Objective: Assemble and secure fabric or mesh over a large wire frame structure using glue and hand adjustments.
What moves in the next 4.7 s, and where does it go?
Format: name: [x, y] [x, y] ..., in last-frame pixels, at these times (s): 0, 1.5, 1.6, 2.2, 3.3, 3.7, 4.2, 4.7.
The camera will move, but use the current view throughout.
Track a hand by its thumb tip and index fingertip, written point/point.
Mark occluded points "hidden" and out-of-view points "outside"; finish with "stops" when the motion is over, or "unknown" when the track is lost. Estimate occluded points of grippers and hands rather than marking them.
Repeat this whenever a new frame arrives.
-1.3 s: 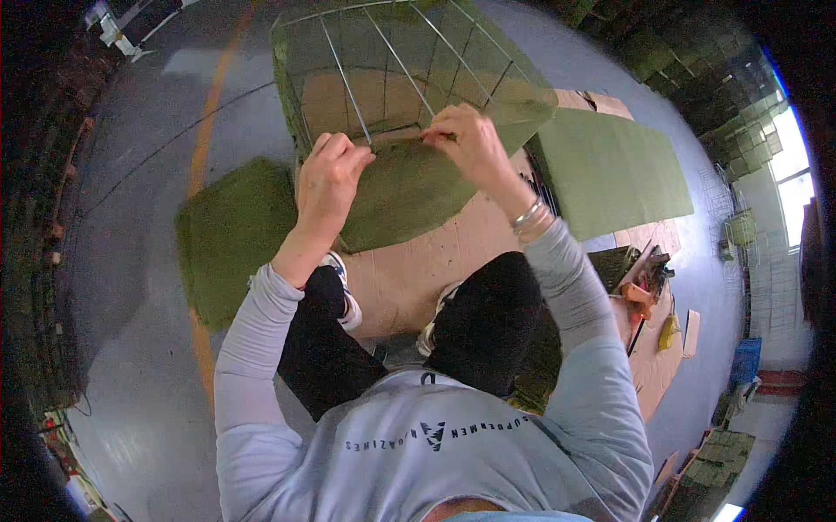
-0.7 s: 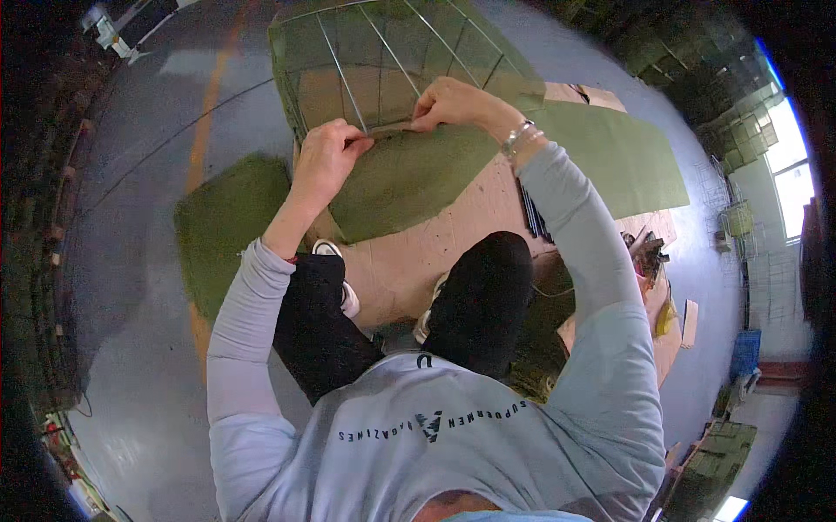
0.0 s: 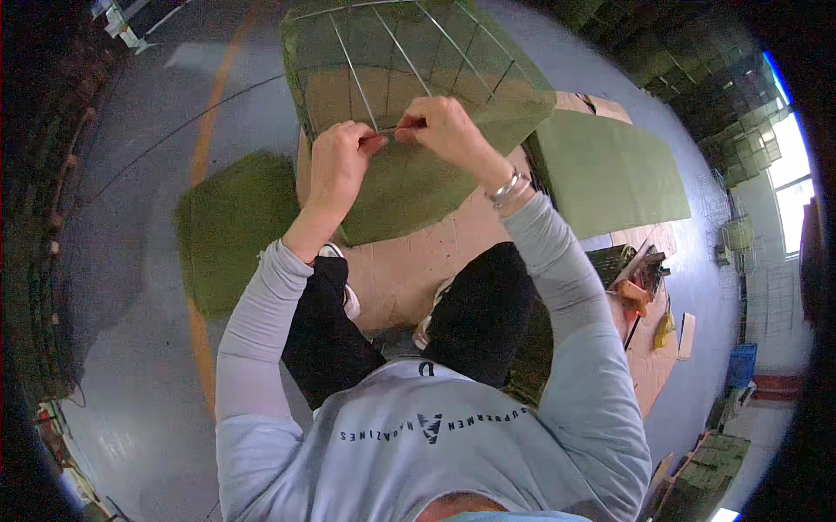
wire frame covered in green mesh: [408, 107] [407, 113] [406, 112] [367, 113] [406, 101] [409, 109] stops
left hand: [379, 138]/[368, 134] [333, 152]/[329, 147] [332, 152]/[329, 145] [343, 154]/[346, 154] [400, 122]/[360, 93] [376, 92]/[348, 79] [361, 124]/[355, 128] [365, 93]/[348, 99]
right hand: [403, 132]/[406, 125] [359, 149]/[346, 144] [357, 147]/[344, 144] [366, 149]/[353, 138] [397, 103]/[439, 68] [405, 77]/[426, 51] [378, 105]/[390, 78] [409, 65]/[416, 48]

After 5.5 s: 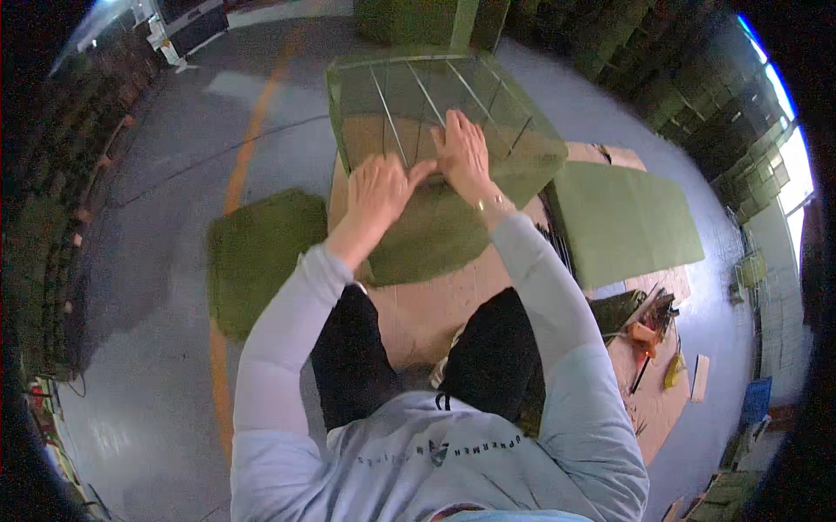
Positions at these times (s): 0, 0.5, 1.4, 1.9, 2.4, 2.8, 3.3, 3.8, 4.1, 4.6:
wire frame covered in green mesh: [438, 154] [435, 146] [450, 151] [458, 151] [456, 151] stops
left hand: [430, 171]/[393, 178] [434, 177]/[397, 203] [463, 213]/[464, 168] [488, 195]/[470, 186] [449, 129]/[448, 136] [427, 155]/[409, 160] [383, 118]/[387, 121] [401, 126]/[393, 139] [395, 105]/[404, 117] [348, 87]/[375, 98]
right hand: [429, 136]/[457, 110] [408, 152]/[431, 122] [501, 188]/[520, 152] [475, 221]/[489, 188] [446, 192]/[470, 167] [410, 184]/[420, 169] [402, 157]/[415, 154] [402, 155]/[400, 151] [398, 155]/[398, 148] [383, 147]/[391, 145]

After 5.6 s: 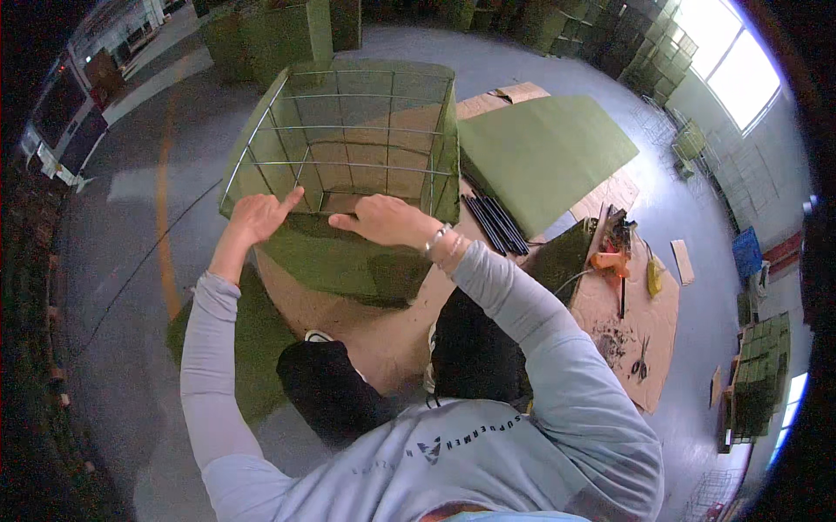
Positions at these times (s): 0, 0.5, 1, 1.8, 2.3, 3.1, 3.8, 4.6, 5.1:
wire frame covered in green mesh: [350, 176] [346, 178] [349, 183] [351, 184] [344, 181] [353, 169] [356, 167] [357, 158] [350, 161]
left hand: [300, 192]/[268, 225] [340, 210]/[313, 225] [344, 175]/[328, 207] [330, 182]/[325, 201] [335, 165]/[330, 201] [352, 153]/[354, 98] [363, 149]/[361, 97] [371, 147]/[367, 97] [377, 135]/[368, 139]
right hand: [333, 223]/[364, 216] [376, 234]/[406, 226] [374, 211]/[379, 193] [393, 215]/[408, 201] [376, 200]/[389, 201] [416, 202]/[417, 189] [442, 83]/[443, 77] [420, 61]/[426, 66] [501, 100]/[496, 99]

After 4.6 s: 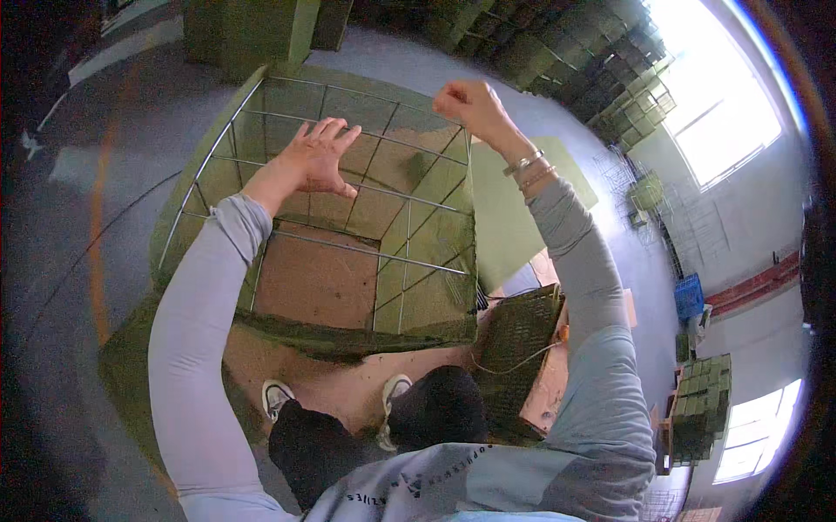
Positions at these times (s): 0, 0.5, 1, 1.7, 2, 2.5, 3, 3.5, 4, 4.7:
wire frame covered in green mesh: [333, 215] [329, 227] [329, 227] [329, 227] [329, 227] [329, 227] [333, 241] [321, 237] [332, 246] [331, 262]
left hand: [350, 198]/[355, 127] [369, 194]/[352, 194] [413, 200]/[400, 206] [391, 197]/[383, 201] [384, 214]/[379, 210] [409, 168]/[400, 183] [367, 108]/[363, 104] [423, 277]/[422, 270] [380, 331]/[404, 323] [397, 276]/[377, 291]
right hand: [437, 99]/[440, 105] [506, 158]/[500, 155] [452, 349]/[448, 341] [446, 374]/[445, 372] [457, 386]/[453, 384] [485, 322]/[481, 316] [485, 283]/[483, 261] [472, 349]/[468, 331] [472, 366]/[466, 351] [482, 381]/[473, 365]

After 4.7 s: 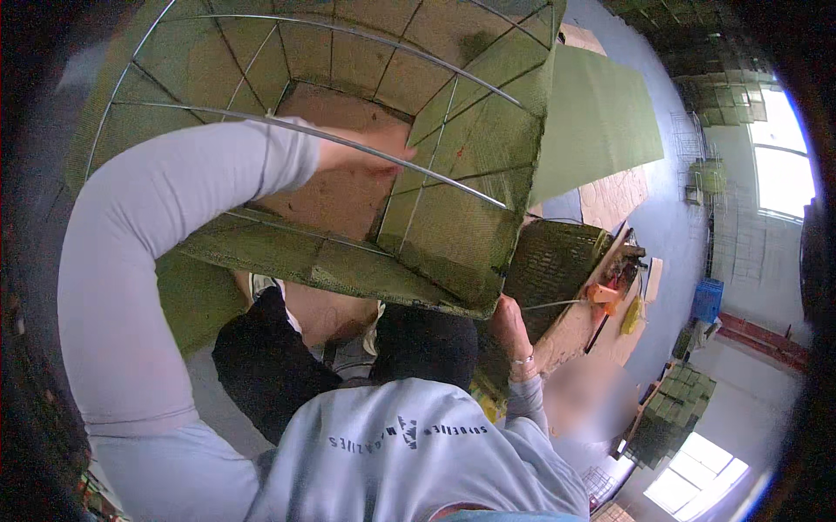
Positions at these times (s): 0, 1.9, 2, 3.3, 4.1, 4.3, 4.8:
wire frame covered in green mesh: [333, 137] [295, 83] [274, 92] [307, 202] [327, 205] [317, 208] [306, 207]
black-handled scissors: hidden [585, 389] [584, 374] [577, 398] [526, 507] [442, 489] [382, 517]
left hand: [419, 165]/[391, 177] [314, 122]/[320, 121] [313, 122]/[320, 121] [416, 246]/[432, 245] [361, 223]/[349, 224] [357, 228]/[348, 223] [414, 263]/[407, 261]
right hand: [489, 311]/[484, 290] [573, 386]/[572, 390] [571, 384]/[570, 388] [582, 385]/[580, 387] [560, 494]/[547, 395] [517, 506]/[525, 408] [532, 433]/[542, 352]

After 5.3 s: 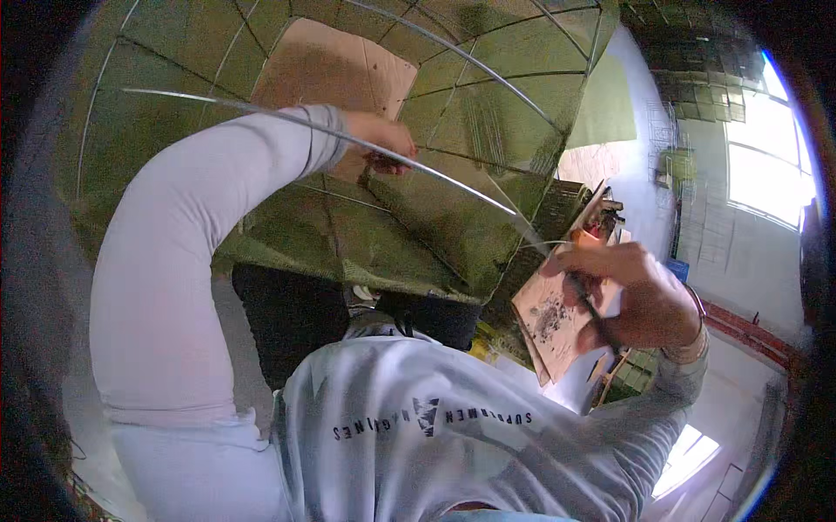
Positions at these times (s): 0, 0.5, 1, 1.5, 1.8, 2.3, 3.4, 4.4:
wire frame covered in green mesh: [337, 130] [341, 130] [338, 134] [337, 135] [341, 136] [341, 135] [350, 43] [364, 29]
black-handled scissors: [570, 271] [404, 213] hidden hidden hidden hidden [534, 167] [613, 207]
left hand: [405, 169]/[396, 173] [425, 155]/[417, 157] [444, 159]/[433, 161] [443, 154]/[432, 157] [442, 152]/[433, 152] [432, 139]/[428, 136] [384, 78]/[339, 82] [110, 341]/[112, 339]
right hand: [564, 345]/[556, 274] [420, 248]/[440, 243] [410, 249]/[439, 235] [413, 235]/[431, 225] [425, 232]/[440, 220] [425, 227]/[430, 214] [491, 190]/[506, 172] [596, 216]/[593, 196]

